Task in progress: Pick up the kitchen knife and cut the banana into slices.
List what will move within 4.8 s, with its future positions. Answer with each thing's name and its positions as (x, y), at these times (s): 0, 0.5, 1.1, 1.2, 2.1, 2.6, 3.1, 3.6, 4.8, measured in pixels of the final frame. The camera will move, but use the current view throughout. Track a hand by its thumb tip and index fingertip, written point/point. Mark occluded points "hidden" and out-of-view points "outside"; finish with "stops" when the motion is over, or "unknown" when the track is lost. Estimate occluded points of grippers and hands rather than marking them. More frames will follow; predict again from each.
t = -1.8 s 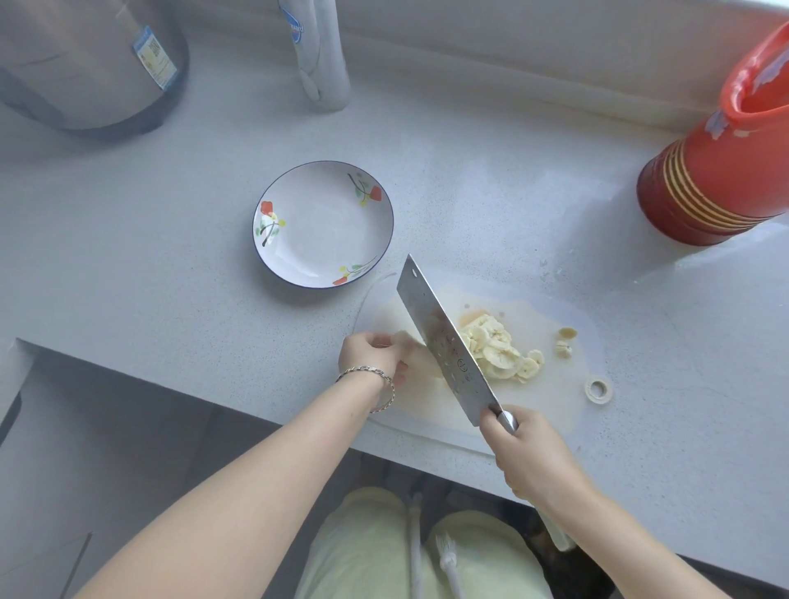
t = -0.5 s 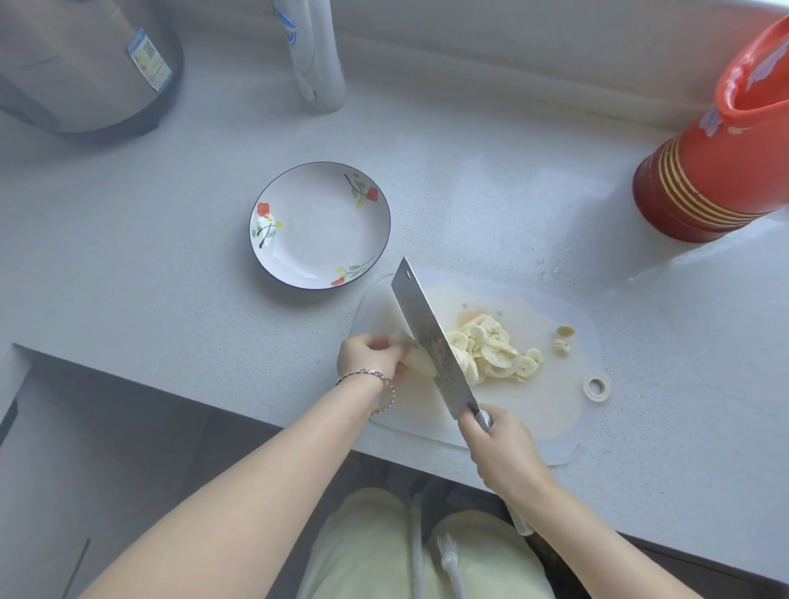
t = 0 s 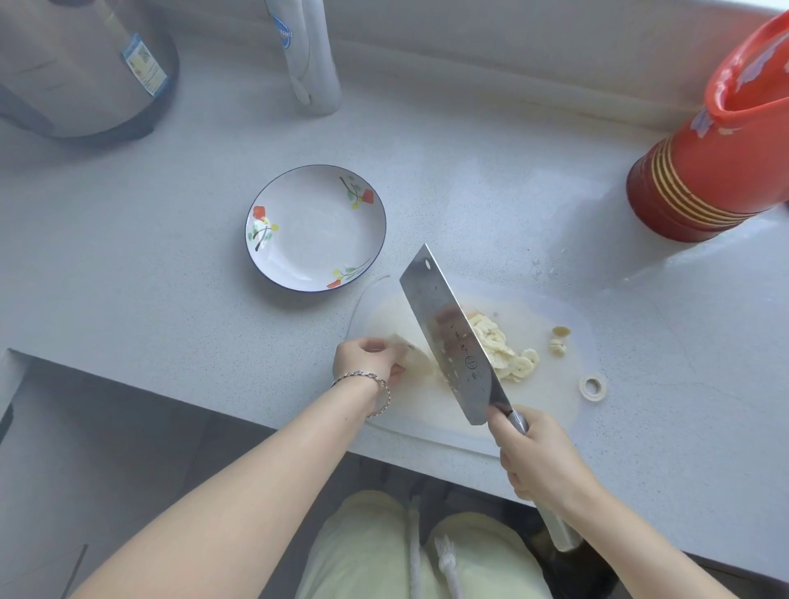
steel cleaver: (461, 354) (437, 357) (458, 355) (453, 356) (456, 355) (447, 361) (447, 356) stops
right hand: (484, 407)/(515, 433) (458, 408)/(478, 434) (480, 410)/(510, 437) (480, 410)/(513, 437) (473, 407)/(505, 430) (471, 413)/(496, 438) (462, 408)/(495, 430) (472, 410)/(494, 433) (469, 410)/(501, 436)

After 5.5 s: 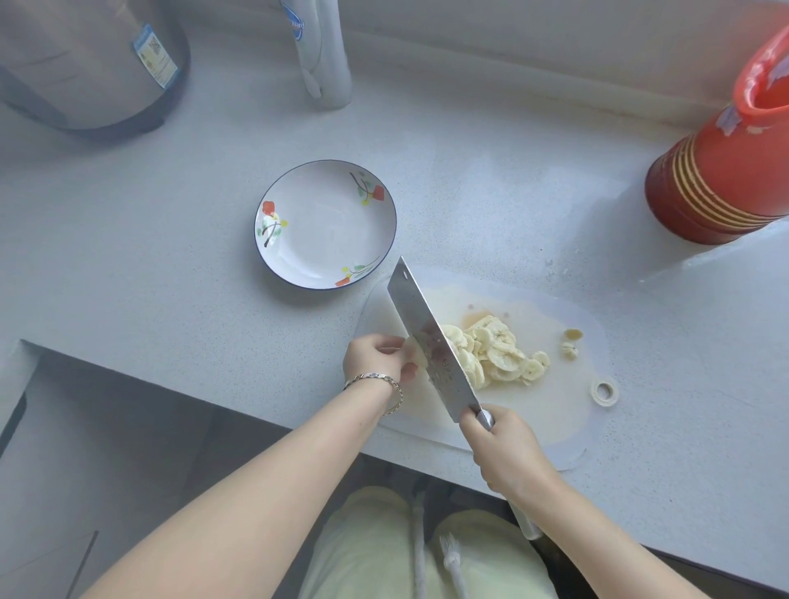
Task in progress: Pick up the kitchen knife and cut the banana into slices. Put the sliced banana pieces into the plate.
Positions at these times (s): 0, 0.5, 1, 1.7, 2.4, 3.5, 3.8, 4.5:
steel cleaver: (444, 358) (460, 351) (455, 355) (454, 356) (475, 354) (447, 360) (454, 354) (508, 384)
left hand: (413, 347)/(411, 346) (423, 342)/(417, 346) (422, 346)/(415, 348) (424, 347)/(416, 348) (419, 356)/(415, 352) (419, 354)/(426, 357) (417, 351)/(416, 352) (498, 333)/(491, 289)
right hand: (462, 409)/(483, 431) (479, 408)/(512, 429) (476, 410)/(505, 433) (467, 412)/(497, 434) (490, 414)/(520, 434) (463, 415)/(488, 438) (460, 415)/(488, 433) (538, 426)/(566, 462)

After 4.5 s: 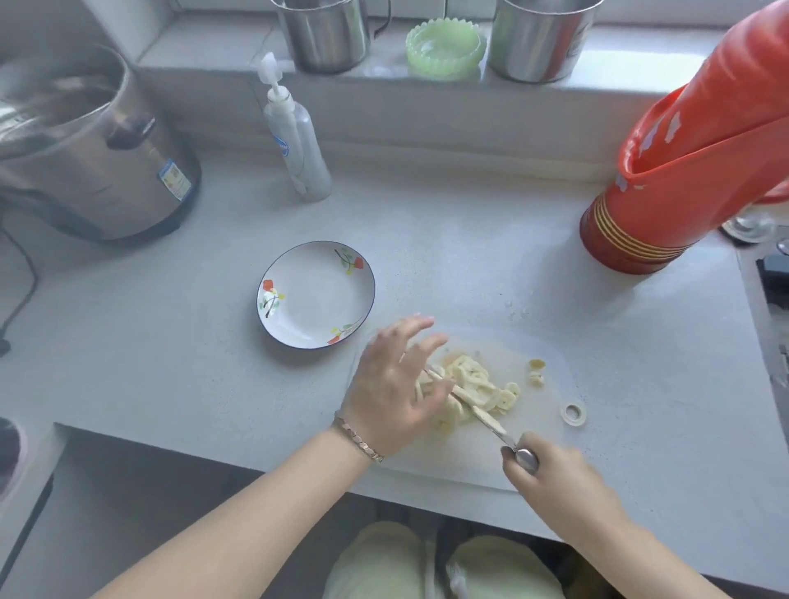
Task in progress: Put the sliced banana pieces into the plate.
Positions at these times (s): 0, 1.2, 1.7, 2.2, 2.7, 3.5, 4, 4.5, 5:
steel cleaver: (475, 410) (333, 328) (363, 308) (346, 311) (366, 278) (543, 342) (578, 400) (557, 401) (490, 417)
small bunch of banana slices: (444, 393) (360, 332) (320, 291) (350, 309) (310, 293) stops
left hand: (450, 364)/(442, 331) (321, 299)/(329, 274) (362, 300)/(372, 264) (337, 268)/(337, 243) (313, 271)/(345, 234) (412, 358)/(425, 345) (464, 432)/(426, 349) (477, 421)/(429, 358) (491, 390)/(458, 348)
right hand: (504, 444)/(530, 472) (397, 350)/(398, 329) (406, 332)/(405, 310) (413, 307)/(426, 314) (374, 324)/(395, 315) (548, 404)/(560, 417) (593, 455)/(616, 480) (573, 455)/(589, 476) (502, 451)/(521, 470)

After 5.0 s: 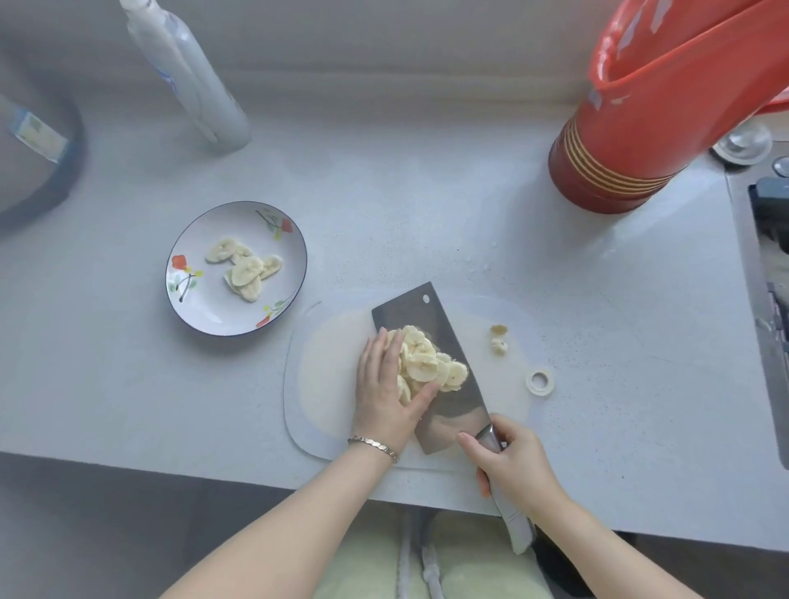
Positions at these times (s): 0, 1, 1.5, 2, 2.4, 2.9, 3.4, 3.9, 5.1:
steel cleaver: (446, 395) (289, 277) (284, 252) (280, 229) (270, 222) (414, 241) (558, 329) (586, 360) (656, 403)
large pile of banana slices: (424, 366) (274, 250) (213, 257) (252, 269) stops
pale banana end: (499, 346) (499, 346) (499, 346) (499, 346) (499, 346) (499, 346) (499, 346) (499, 346) (616, 370)
left hand: (440, 371)/(405, 321) (268, 252)/(238, 214) (275, 226)/(274, 206) (239, 217)/(246, 216) (233, 225)/(236, 233) (288, 283)/(317, 259) (394, 351)/(420, 345) (478, 339)/(489, 309) (636, 330)/(614, 314)
right hand: (459, 432)/(481, 452) (291, 310)/(314, 319) (293, 287)/(305, 293) (307, 274)/(323, 282) (302, 271)/(319, 278) (439, 295)/(455, 308) (564, 392)/(570, 405) (583, 414)/(594, 433) (645, 465)/(634, 482)

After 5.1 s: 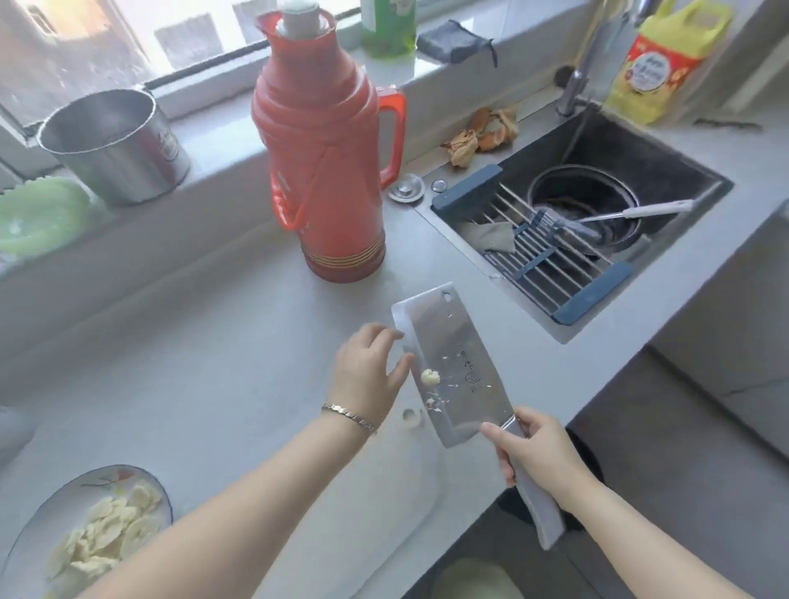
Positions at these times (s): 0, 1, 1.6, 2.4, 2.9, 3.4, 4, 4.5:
steel cleaver: (462, 380) (431, 393) (421, 399) (743, 431) (788, 432) (607, 331) (357, 406) (354, 406)
dark-tipped banana end: (363, 401) (363, 401) (398, 392) hidden hidden hidden hidden hidden
pale banana end: (430, 378) (405, 395) (395, 407) hidden hidden hidden hidden hidden
left hand: (409, 354)/(399, 349) (346, 397)/(350, 378) (396, 388)/(398, 389) (682, 456)/(679, 448) (699, 465)/(691, 461) (536, 382)/(538, 365) (201, 478)/(215, 454) (228, 465)/(238, 447)
right hand: (481, 425)/(491, 438) (447, 428)/(464, 436) (442, 435)/(444, 440) (756, 483)/outside outside (659, 384)/(664, 374) (398, 452)/(382, 434) (376, 454)/(388, 437)

